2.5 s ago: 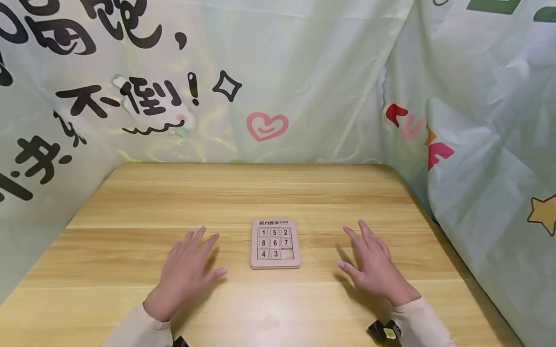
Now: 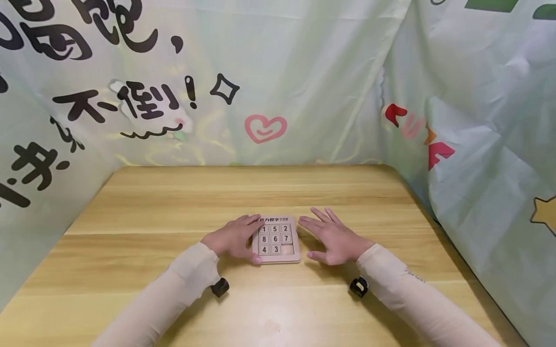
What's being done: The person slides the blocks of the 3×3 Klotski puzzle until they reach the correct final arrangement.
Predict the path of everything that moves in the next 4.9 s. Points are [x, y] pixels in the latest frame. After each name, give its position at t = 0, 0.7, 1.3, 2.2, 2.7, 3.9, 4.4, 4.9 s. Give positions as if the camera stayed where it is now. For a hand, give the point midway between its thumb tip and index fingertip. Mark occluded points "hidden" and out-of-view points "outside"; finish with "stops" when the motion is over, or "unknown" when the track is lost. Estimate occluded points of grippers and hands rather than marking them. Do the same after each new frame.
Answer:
right hand: [308, 238] [299, 239] [296, 244] [296, 245] [296, 245] [298, 249] [298, 252] [298, 254]

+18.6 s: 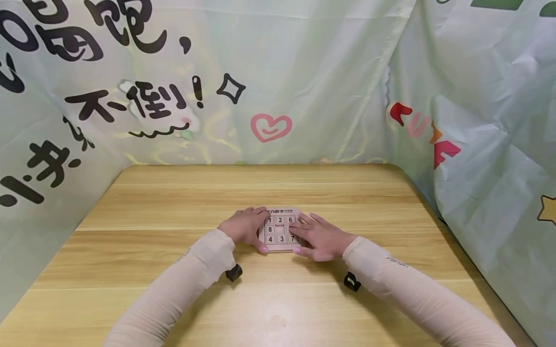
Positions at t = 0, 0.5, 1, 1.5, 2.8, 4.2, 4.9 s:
number 7 tile: [293, 239] [293, 239] hidden hidden [290, 239] [281, 239] [281, 239]

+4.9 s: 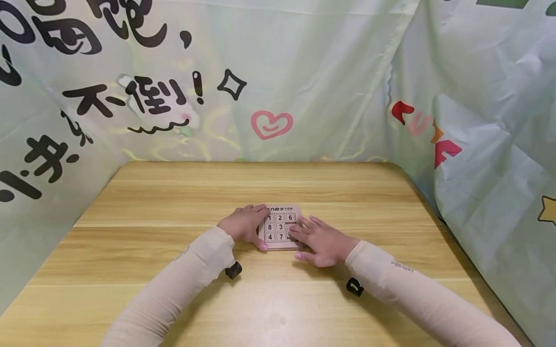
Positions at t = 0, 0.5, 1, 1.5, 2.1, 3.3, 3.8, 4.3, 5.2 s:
right hand: [296, 244] [297, 247] [297, 249] [292, 242] [289, 240] [288, 233] [287, 234] [288, 241] [294, 231]

